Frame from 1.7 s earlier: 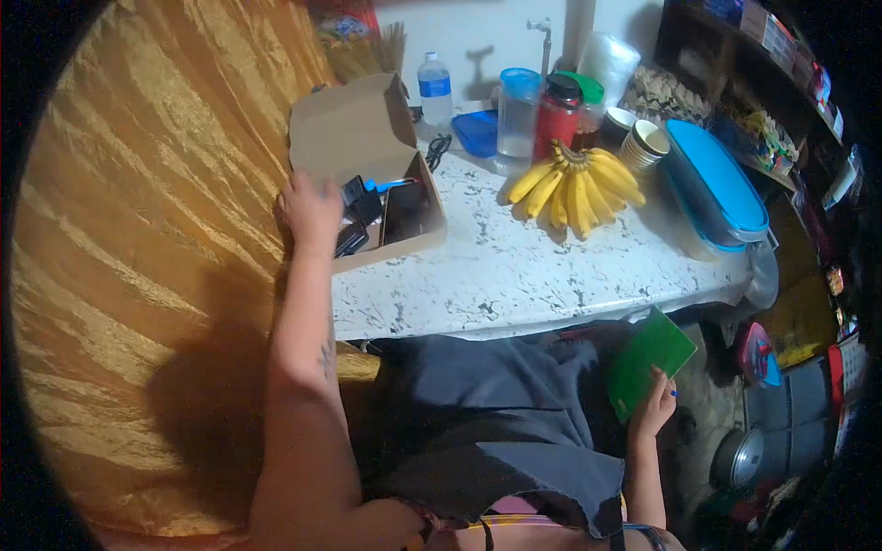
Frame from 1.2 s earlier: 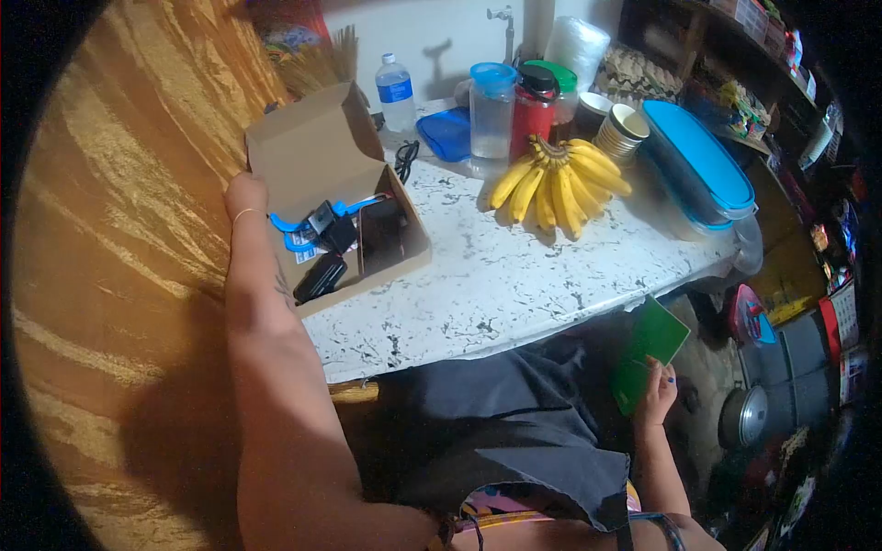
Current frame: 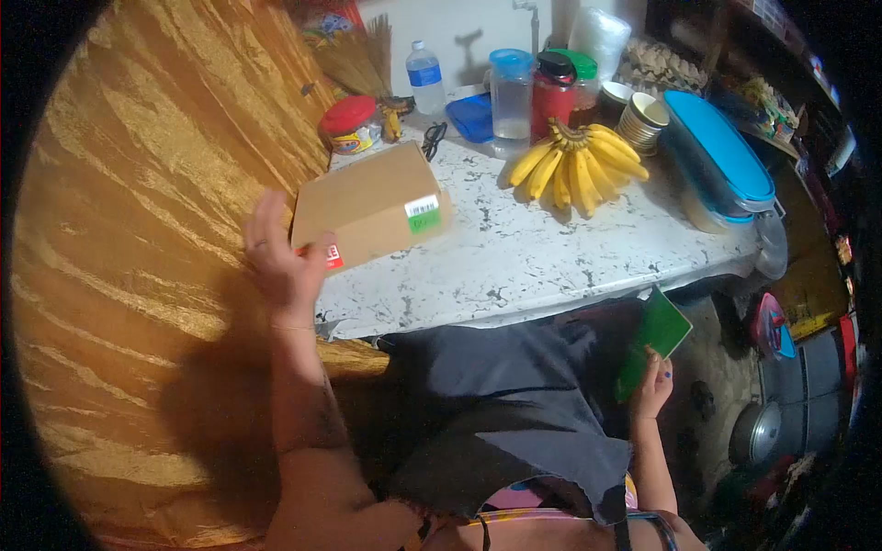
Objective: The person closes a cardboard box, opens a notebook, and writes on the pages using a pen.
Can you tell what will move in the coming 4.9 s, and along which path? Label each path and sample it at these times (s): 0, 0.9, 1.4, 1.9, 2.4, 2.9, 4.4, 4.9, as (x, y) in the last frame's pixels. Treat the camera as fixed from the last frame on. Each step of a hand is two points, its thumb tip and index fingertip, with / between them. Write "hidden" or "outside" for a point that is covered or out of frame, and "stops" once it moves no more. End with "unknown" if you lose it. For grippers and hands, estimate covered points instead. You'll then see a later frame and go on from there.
brown cardboard box: (368, 209) (364, 181) stops
green notebook with lined pages: (653, 342) (648, 345) (667, 340) (497, 274) (488, 265) (463, 266) (491, 274) (486, 274)
blue ballpoint pen: (664, 373) (659, 378) (683, 368) (555, 270) (618, 279) (527, 316) (545, 329) (481, 374)
left hand: (319, 229)/(280, 193) (353, 227)/(351, 191) (382, 224)/(367, 188) (506, 351)/(508, 318) (481, 316)/(480, 306) (392, 275)/(391, 272) (440, 284)/(446, 272) (402, 256)/(415, 265)
right hand: (656, 356)/(646, 350) (648, 365)/(640, 359) (699, 360)/(678, 353) (549, 264)/(532, 274) (614, 268)/(601, 274) (518, 332)/(522, 332) (552, 333)/(550, 295) (480, 376)/(460, 348)

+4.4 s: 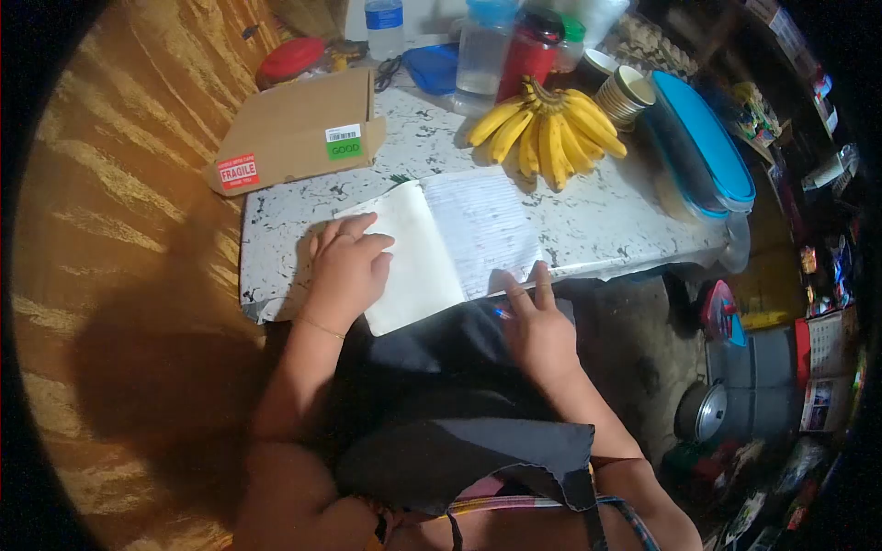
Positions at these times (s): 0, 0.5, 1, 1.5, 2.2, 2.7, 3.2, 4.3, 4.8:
blue ballpoint pen: (503, 314) (432, 370) (549, 314) (436, 290) (432, 295) stops
left hand: (383, 260)/(390, 244) (338, 227)/(354, 235) (358, 243)/(357, 230) (345, 229)/(350, 233) (333, 221)/(322, 211) (340, 216)/(339, 196) (341, 205)/(342, 188) (357, 214)/(352, 191) (357, 214)/(354, 192)
right hand: (511, 319)/(511, 277) (431, 372)/(407, 340) (570, 277)/(523, 279) (426, 290)/(425, 278) (422, 310)/(425, 296) (418, 309)/(424, 297) (426, 309)/(427, 293) (425, 298)/(420, 288) (425, 299)/(417, 285)

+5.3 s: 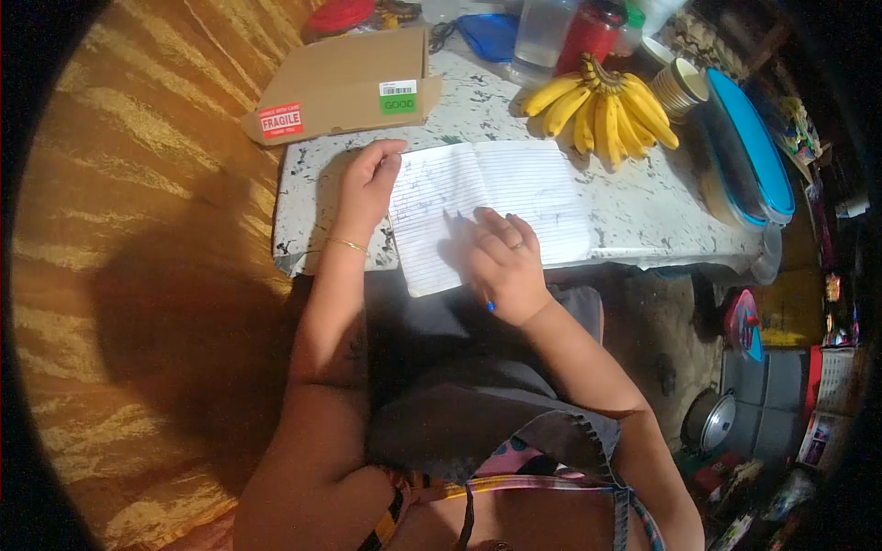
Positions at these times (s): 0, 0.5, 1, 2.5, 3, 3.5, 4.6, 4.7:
left hand: (398, 161)/(403, 150) (399, 155)/(406, 148) (394, 157)/(401, 152) (379, 164)/(386, 148) (399, 165)/(402, 147) (395, 163)/(398, 146) (388, 157)/(395, 144) (388, 157)/(395, 144)

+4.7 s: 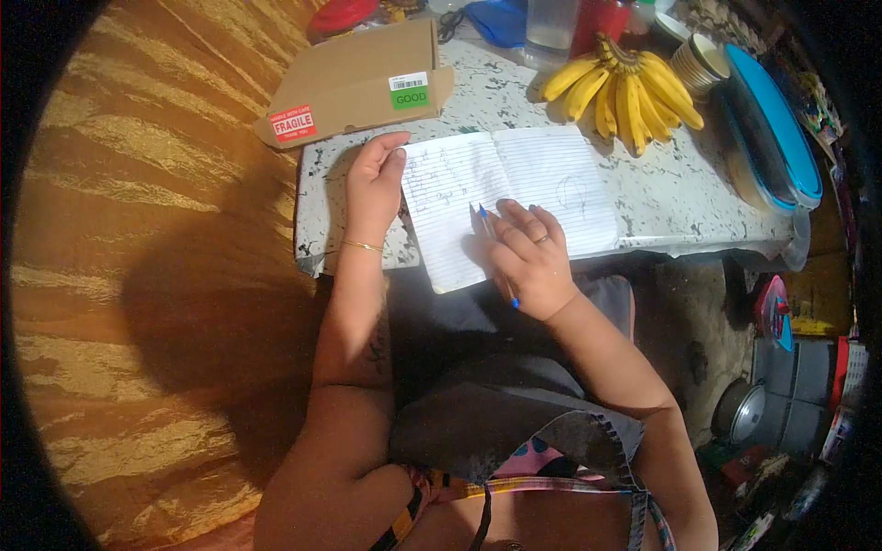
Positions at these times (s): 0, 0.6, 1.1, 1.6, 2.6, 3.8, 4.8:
left hand: (403, 152)/(409, 139) (390, 142)/(403, 136) (379, 137)/(401, 136) (385, 137)/(405, 137) (385, 138)/(405, 137) (389, 138)/(408, 138) (392, 139)/(408, 138)

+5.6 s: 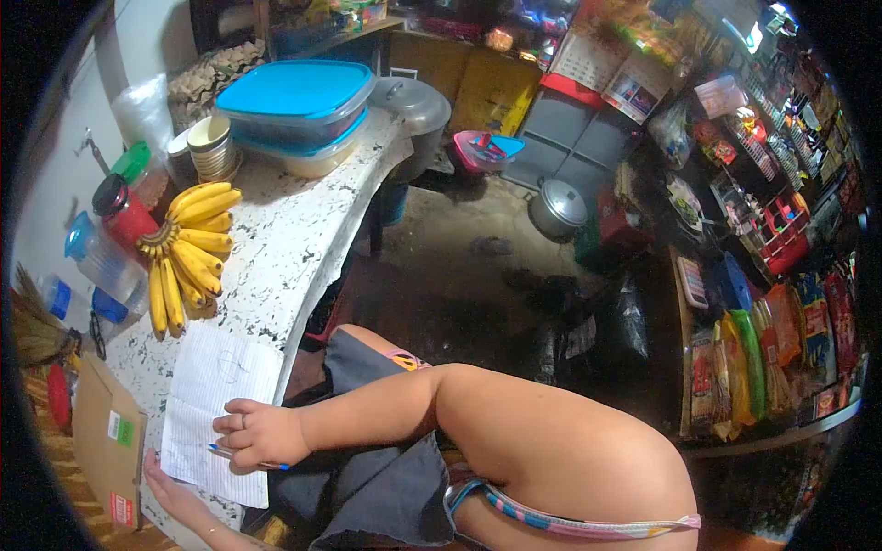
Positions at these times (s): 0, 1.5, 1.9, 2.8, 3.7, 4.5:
blue ballpoint pen: (248, 457) (339, 381) (328, 394) (320, 408) (330, 418) (323, 417)
left hand: (148, 468)/(148, 453) (162, 455)/(152, 451) (162, 452)/(154, 451) (156, 454)/(151, 452) (142, 462)/(138, 456) (142, 462)/(138, 460)
right hand: (253, 470)/(245, 464) (336, 389)/(328, 386) (320, 403)/(315, 404) (315, 417)/(308, 418) (337, 421)/(325, 413) (336, 425)/(325, 418)

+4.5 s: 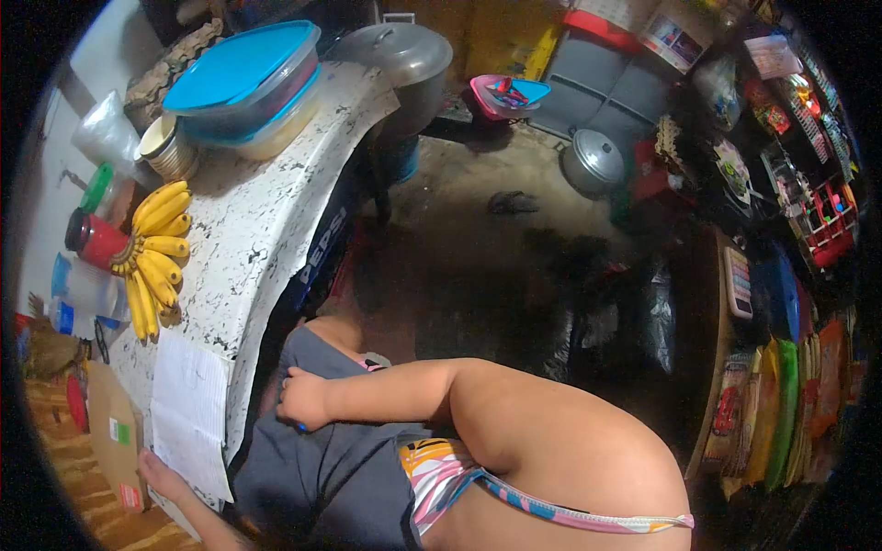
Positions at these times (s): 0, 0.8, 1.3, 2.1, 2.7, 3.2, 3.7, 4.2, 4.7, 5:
blue ballpoint pen: (292, 413) (293, 416) (295, 413) (298, 408) (296, 412) (300, 409) (295, 419) (211, 465) (165, 416) (163, 433)
left hand: (144, 452)/(143, 450) (146, 451)/(145, 447) (144, 452)/(143, 448) (148, 452)/(148, 447) (152, 452)/(150, 447) (153, 452)/(149, 445) (154, 459)/(146, 457) (159, 453)/(148, 451) (159, 460)/(147, 456) (164, 462)/(145, 457)
right hand: (305, 422)/(295, 415) (305, 425)/(296, 417) (305, 421)/(294, 412) (309, 421)/(298, 412) (307, 422)/(296, 415) (313, 416)/(303, 407) (283, 429)/(287, 418) (213, 484)/(218, 476) (164, 433)/(166, 433) (160, 447)/(165, 445)

